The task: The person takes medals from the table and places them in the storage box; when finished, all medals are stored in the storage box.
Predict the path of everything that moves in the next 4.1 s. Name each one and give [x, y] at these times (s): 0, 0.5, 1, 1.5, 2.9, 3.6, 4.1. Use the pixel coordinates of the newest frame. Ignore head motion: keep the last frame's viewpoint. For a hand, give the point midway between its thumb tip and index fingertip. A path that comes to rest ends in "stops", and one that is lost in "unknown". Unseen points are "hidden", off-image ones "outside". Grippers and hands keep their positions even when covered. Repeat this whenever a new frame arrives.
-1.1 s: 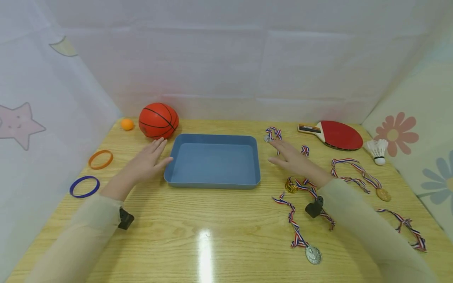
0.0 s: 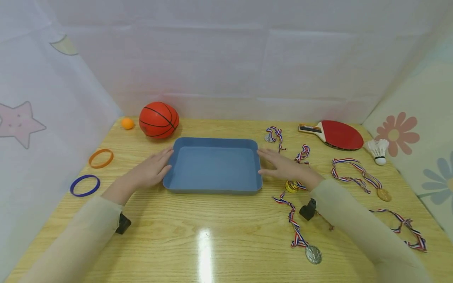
blue plastic tray: [213, 166] [211, 179] [211, 184] stops
left hand: [166, 158] [164, 166] [163, 172] unknown
right hand: [252, 161] [252, 174] unknown

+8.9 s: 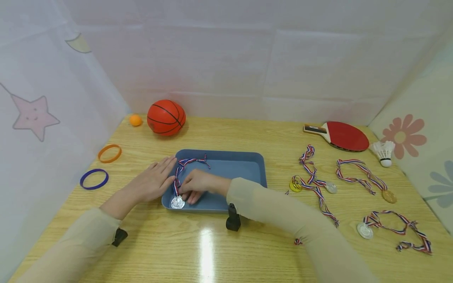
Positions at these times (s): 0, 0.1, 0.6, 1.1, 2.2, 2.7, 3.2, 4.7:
silver medal with striped ribbon: [331, 187] [331, 187] [331, 187] [331, 187] [331, 187] [332, 187] [332, 185] [329, 151]
right hand: [174, 194] [174, 196] [173, 195] [183, 182] [305, 165] [320, 184] [324, 185] [328, 145]

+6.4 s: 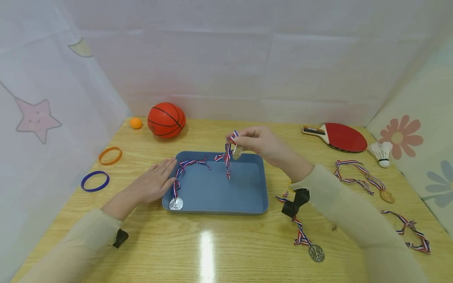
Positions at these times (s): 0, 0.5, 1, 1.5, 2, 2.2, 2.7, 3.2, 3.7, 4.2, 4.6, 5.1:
silver medal with striped ribbon: [237, 153] [207, 157] [198, 176] [197, 196] [193, 204] stops
right hand: [228, 143] [196, 150] [184, 170] [186, 189] [186, 197] [185, 197] [187, 201] [188, 201] [194, 194] [238, 175] [278, 174] [293, 182]

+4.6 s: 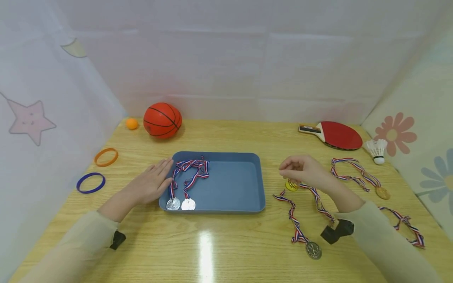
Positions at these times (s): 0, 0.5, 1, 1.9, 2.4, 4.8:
gold medal with striped ribbon: [291, 185] [291, 185] [292, 185] [298, 167] [289, 156] [203, 204]
right hand: [274, 172] [289, 180] [293, 184] [305, 164] [295, 148] [199, 191]

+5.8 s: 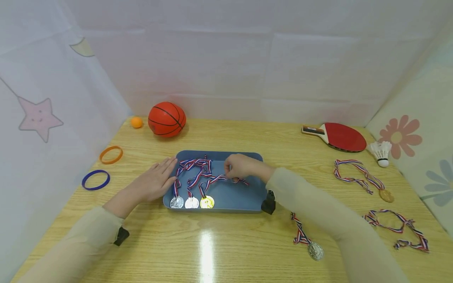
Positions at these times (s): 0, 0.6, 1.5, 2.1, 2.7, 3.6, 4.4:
silver medal with striped ribbon: [316, 251] [316, 251] [316, 251] [316, 251] [316, 252] [321, 234] [319, 179]
right hand: [222, 177] [207, 163] [252, 155] [297, 212] [306, 245] [308, 228] [308, 173]

